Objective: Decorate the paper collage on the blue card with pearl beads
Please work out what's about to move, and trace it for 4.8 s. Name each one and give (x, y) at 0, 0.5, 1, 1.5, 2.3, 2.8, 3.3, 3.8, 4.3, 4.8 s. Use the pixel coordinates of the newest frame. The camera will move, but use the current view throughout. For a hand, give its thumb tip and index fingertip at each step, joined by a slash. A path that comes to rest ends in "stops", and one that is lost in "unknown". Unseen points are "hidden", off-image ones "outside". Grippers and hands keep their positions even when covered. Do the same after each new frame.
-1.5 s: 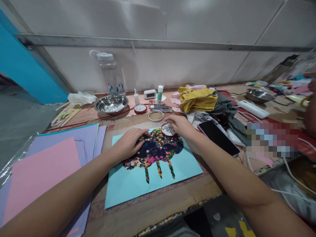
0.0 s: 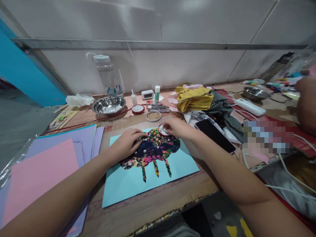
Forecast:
small red lid of pearl beads: (163, 130) (170, 122) (171, 122) (180, 118) stops
blue card with floral collage: (150, 161) (150, 161) (150, 161) (150, 161) (154, 155) (151, 157) stops
white paper square: hidden hidden hidden hidden hidden hidden hidden hidden (170, 74) (135, 127)
left hand: (142, 140)/(147, 136) (142, 141)/(147, 136) (142, 141)/(148, 137) (137, 138)/(133, 131) (136, 138)/(133, 134) (134, 135)/(135, 134) (135, 134)/(135, 134) (136, 134)/(136, 134) (136, 134)/(137, 132) (131, 125)/(131, 127)
right hand: (167, 131)/(163, 130) (173, 122)/(171, 121) (171, 118)/(170, 118) (168, 128)/(166, 115) (165, 123)/(162, 115) (171, 129)/(168, 125) (165, 93)/(164, 92) (160, 96)/(163, 95) (170, 81)/(169, 80) (144, 131)/(149, 136)

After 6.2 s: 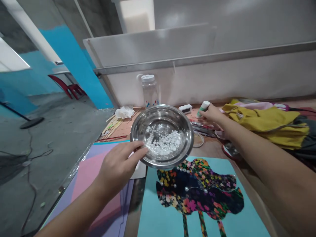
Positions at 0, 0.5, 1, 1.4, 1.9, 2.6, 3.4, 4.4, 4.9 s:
steel bowl of pearls: (162, 136) (172, 157) (185, 177) (146, 133) stops
strip of pearl beads: hidden hidden (174, 170) (206, 191) (207, 199) (196, 197) (169, 186) (170, 182) (168, 186)
left hand: (136, 153)/(146, 150) (144, 172)/(154, 170) (157, 194)/(164, 188) (138, 147)/(140, 146) (172, 169)/(171, 151) (198, 195)/(199, 184) (178, 171)/(176, 167) (174, 170)/(177, 169) (176, 171)/(177, 170)
right hand: (200, 113)/(202, 109) (208, 107)/(206, 105) (184, 162)/(179, 163) (222, 188)/(207, 180) (205, 188)/(198, 179) (195, 194)/(195, 192) (253, 160)/(245, 135) (262, 156)/(260, 154) (254, 160)/(252, 154)

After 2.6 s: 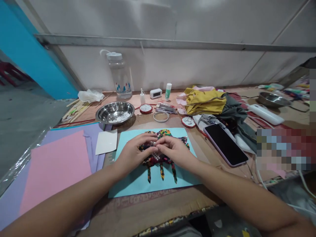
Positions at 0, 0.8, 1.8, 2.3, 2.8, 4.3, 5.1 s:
strip of pearl beads: (156, 150) (138, 151) (140, 150) (137, 152) stops
smartphone in purple case: (225, 144) (225, 144) (225, 144) (225, 144) (225, 144) (218, 140) (220, 143)
left hand: (157, 148)/(159, 142) (145, 138)/(145, 138) stops
right hand: (154, 147)/(155, 147) (197, 123)/(194, 107) (204, 121)/(204, 121) (201, 126)/(201, 123) (199, 126)/(200, 123) (209, 144)/(217, 126) (215, 152)/(225, 131)

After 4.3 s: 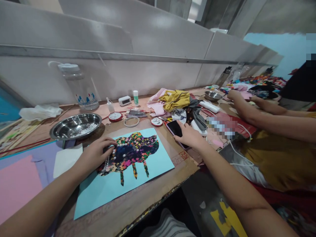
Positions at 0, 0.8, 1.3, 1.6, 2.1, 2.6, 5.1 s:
smartphone in purple case: (177, 130) (180, 133) (192, 140) (193, 141) stops
red and yellow scissors: (165, 121) (165, 121) (165, 121) (165, 121) (168, 125) hidden (161, 109)
left hand: (115, 147)/(117, 146) (115, 147)/(117, 146) (115, 147)/(118, 146) (115, 147)/(118, 146) (114, 147)/(118, 146) (115, 147)/(118, 146) (131, 97)/(130, 94)
right hand: (174, 136)/(177, 121) (178, 141)/(183, 123) (194, 150)/(197, 131) (190, 138)/(187, 126) (170, 127)/(166, 121) unknown

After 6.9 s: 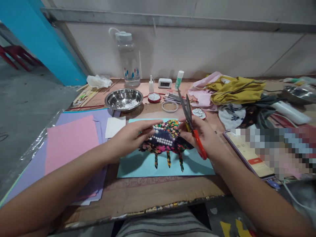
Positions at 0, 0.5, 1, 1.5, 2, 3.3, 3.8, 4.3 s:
strip of pearl beads: (161, 139) (165, 147) (166, 151) (166, 147) (142, 136) (139, 132) (138, 131) (146, 125)
red and yellow scissors: (191, 126) (187, 140) (188, 139) (183, 140) (193, 130) (191, 129) (191, 130) (182, 136)
left hand: (153, 131)/(162, 122) (161, 137)/(159, 134) (164, 141)/(166, 138) (164, 143)/(168, 138) (147, 129)/(146, 129) (140, 122)/(141, 122) (140, 119)/(140, 118) (145, 118)/(148, 128)
right hand: (180, 135)/(179, 125) (169, 146)/(170, 136) (168, 144)/(171, 136) (165, 145)/(166, 137) (176, 132)/(178, 125) (177, 132)/(178, 125) (176, 133)/(177, 126) (168, 144)/(175, 131)

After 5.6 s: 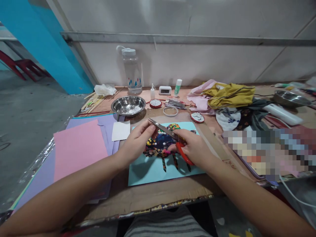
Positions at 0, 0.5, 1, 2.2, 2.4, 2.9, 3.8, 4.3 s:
red and yellow scissors: (175, 139) (194, 124) stops
left hand: (155, 125)/(156, 134) (158, 138)/(157, 139) (158, 139)/(155, 139) (165, 148)/(163, 141) (163, 147)/(162, 139) (161, 146)/(160, 140) stops
right hand: (167, 146)/(170, 136) (184, 126)/(189, 120) (190, 128)/(190, 120) (166, 148)/(166, 147) (180, 135)/(179, 134) (187, 138)/(183, 140) stops

